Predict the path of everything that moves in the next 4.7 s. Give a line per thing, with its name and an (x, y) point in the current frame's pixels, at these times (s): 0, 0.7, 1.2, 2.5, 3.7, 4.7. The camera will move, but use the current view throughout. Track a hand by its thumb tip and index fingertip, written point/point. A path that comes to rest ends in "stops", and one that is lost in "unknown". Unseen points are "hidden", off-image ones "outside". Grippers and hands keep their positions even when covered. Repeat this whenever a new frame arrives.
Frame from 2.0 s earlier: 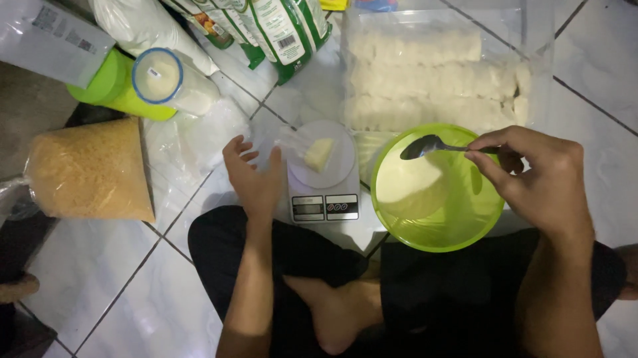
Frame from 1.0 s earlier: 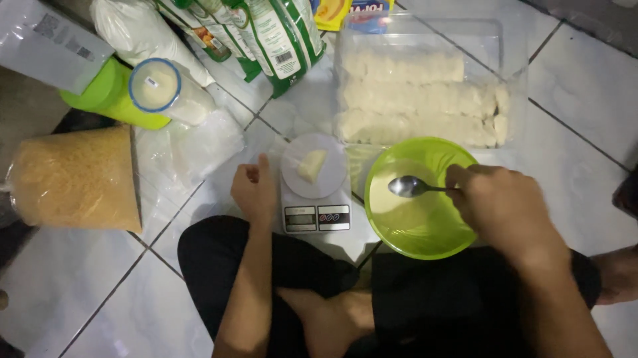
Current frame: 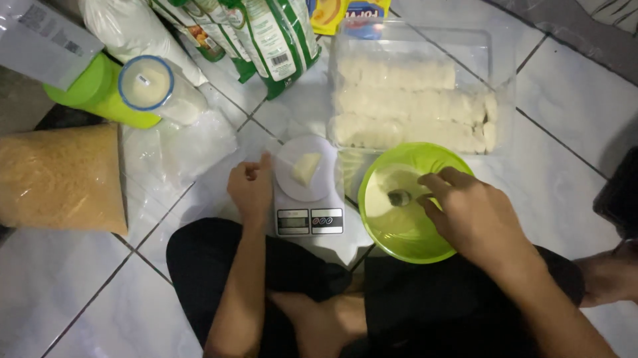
metal spoon: (421, 197) (434, 197) stops
small clear plastic bag of powder: (302, 167) (308, 164) (359, 222) (456, 78) hidden hidden
small clear plastic bag of powder: hidden hidden hidden hidden (183, 169) (380, 202)
left hand: (265, 154)/(264, 170) (295, 164)/(297, 167) (353, 229)/(351, 229) (219, 227)/(198, 225) (201, 189)/(177, 163) (369, 205)/(349, 200)
right hand: (425, 202)/(423, 180) (380, 206)/(380, 167) (347, 221)/(353, 221) (452, 63)/(464, 73) (504, 135)/(505, 105) (485, 167)/(479, 141)

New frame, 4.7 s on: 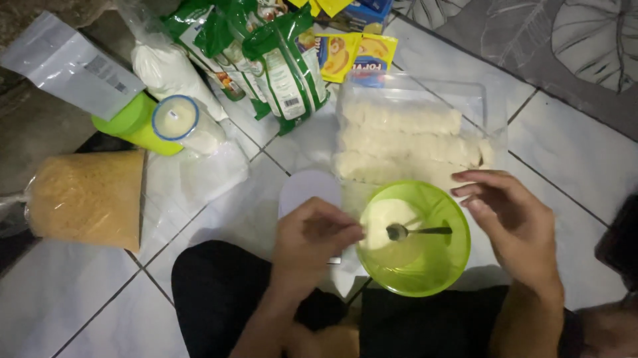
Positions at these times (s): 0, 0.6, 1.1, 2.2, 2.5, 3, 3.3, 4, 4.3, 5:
metal spoon: (419, 232) (419, 232) (419, 232) (419, 232) (419, 232) (419, 232) (412, 231) (399, 231) (405, 237) (456, 235)
small clear plastic bag of powder: (373, 229) (385, 200) (376, 203) (403, 226) (404, 229) (379, 221) (324, 221) (318, 218) (325, 223) (357, 227)
left hand: (362, 231)/(344, 225) (377, 192)/(364, 210) (384, 206)/(380, 210) (404, 234)/(394, 210) (387, 223)/(392, 209) (384, 228)/(369, 212) (348, 216)/(345, 212) (344, 227)/(339, 212) (341, 232)/(343, 215) (346, 248)/(365, 211)
right hand: (470, 201)/(465, 178) (408, 219)/(425, 210) (402, 212)/(406, 210) (412, 235)/(414, 219) (402, 246)/(411, 219) (436, 204)/(437, 208) (417, 232)/(412, 235) (407, 226)/(405, 236) (418, 239)/(417, 243) (484, 244)/(468, 236)

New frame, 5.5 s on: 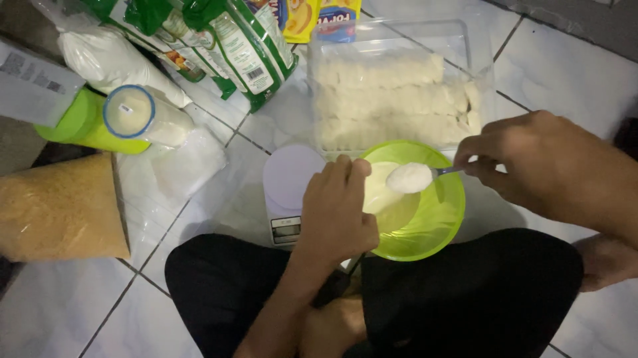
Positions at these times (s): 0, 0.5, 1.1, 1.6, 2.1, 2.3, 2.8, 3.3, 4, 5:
metal spoon: (442, 172) (452, 159) (414, 184) (402, 187) (396, 197) (403, 196) (430, 188) (428, 187) (471, 159) (454, 142)
small clear plastic bag of powder: (367, 199) (398, 197) (324, 206) (317, 206) (318, 203) (327, 205) (342, 210) (342, 207) (353, 203) (383, 197)
left hand: (362, 221)/(365, 177) (401, 218)/(410, 177) (325, 230)/(340, 187) (317, 227)/(331, 189) (322, 225)/(336, 182) (330, 222)/(342, 182) (341, 225)/(348, 187) (343, 223)/(349, 185) (352, 230)/(359, 187) (389, 218)/(405, 174)
right hand: (469, 174)/(458, 171) (477, 179)/(444, 153) (433, 186)/(423, 180) (401, 190)/(409, 198) (403, 188)/(404, 197) (414, 190)/(410, 194) (459, 193)/(447, 188) (450, 188)/(452, 189) (497, 152)/(498, 158) (504, 219)/(461, 130)

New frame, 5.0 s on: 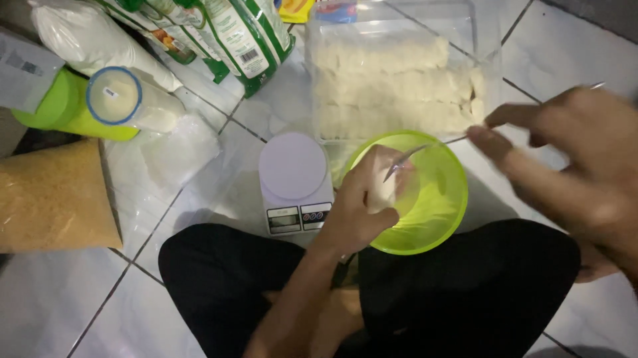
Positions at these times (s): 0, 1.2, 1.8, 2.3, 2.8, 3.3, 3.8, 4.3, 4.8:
metal spoon: (467, 137) (432, 145) (428, 154) (427, 167) (386, 186) (398, 188) (421, 188) (512, 150) (516, 141)
small clear plastic bag of powder: (384, 189) (284, 173) (285, 172) (285, 172) (285, 172) (289, 170) (287, 173) (339, 199) (376, 189)
left hand: (391, 213)/(409, 166) (267, 167)/(246, 160) (207, 236)/(176, 233) (207, 230)/(179, 231) (267, 203)/(253, 203) (275, 177)/(271, 175) (268, 170)/(261, 172) (338, 198)/(334, 188) (370, 194)/(364, 180)
right hand: (516, 220)/(474, 124) (446, 144)/(447, 142) (444, 155)/(440, 151) (453, 177)/(446, 169) (398, 180)/(398, 190) (411, 181)/(412, 191) (444, 194)/(435, 185) (535, 150)/(527, 144) (539, 139)/(532, 139)

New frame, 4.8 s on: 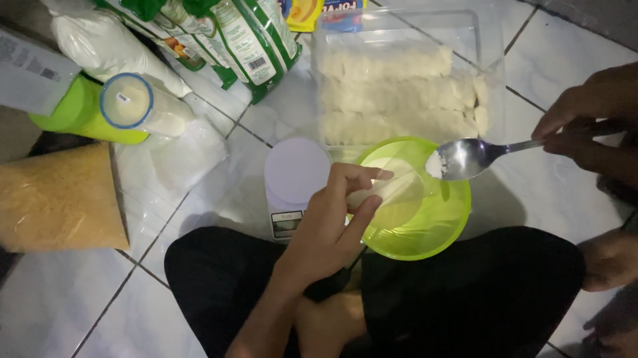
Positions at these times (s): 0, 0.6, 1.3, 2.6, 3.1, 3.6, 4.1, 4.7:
metal spoon: (520, 146) (474, 143) (436, 185) (398, 198) stops
small clear plastic bag of powder: (381, 191) (385, 189) (283, 180) (290, 179) stops
left hand: (376, 196)/(370, 183) (380, 193)/(371, 182) (277, 182)/(270, 187) (273, 180)/(263, 168) (273, 180)/(265, 168) (244, 180)/(242, 174) (243, 182)/(241, 175) (254, 176)/(252, 175)
right hand: (544, 144)/(537, 144) (593, 264)/(490, 124) (462, 196)/(455, 182) (420, 202)/(417, 196) (411, 201)/(413, 198) (412, 200)/(409, 195) (413, 201)/(409, 196) (407, 200)/(413, 205)

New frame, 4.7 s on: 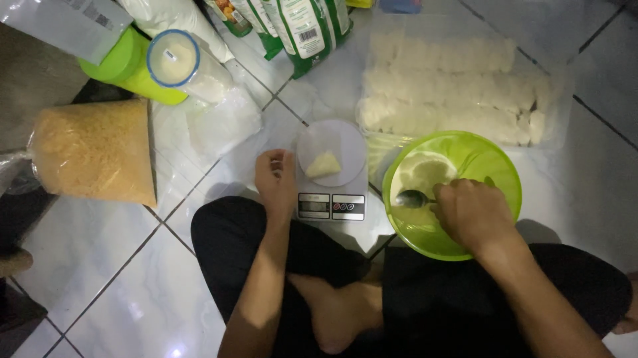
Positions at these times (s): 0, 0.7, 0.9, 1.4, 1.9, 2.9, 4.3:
small clear plastic bag of powder: (321, 162) (321, 162) (322, 162) (325, 161) (387, 177) (524, 61) (539, 59)
left hand: (286, 154)/(284, 154) (302, 154)/(300, 155) (305, 157)/(303, 157) (312, 157)/(313, 157) (370, 167)/(374, 168) (216, 144)/(186, 144) (235, 152)/(226, 153)
right hand: (443, 201)/(448, 207) (432, 207)/(445, 205) (433, 206)/(444, 204) (443, 211)/(449, 183) (384, 204)/(391, 143) (523, 46)/(544, 46) (487, 161)/(496, 157)

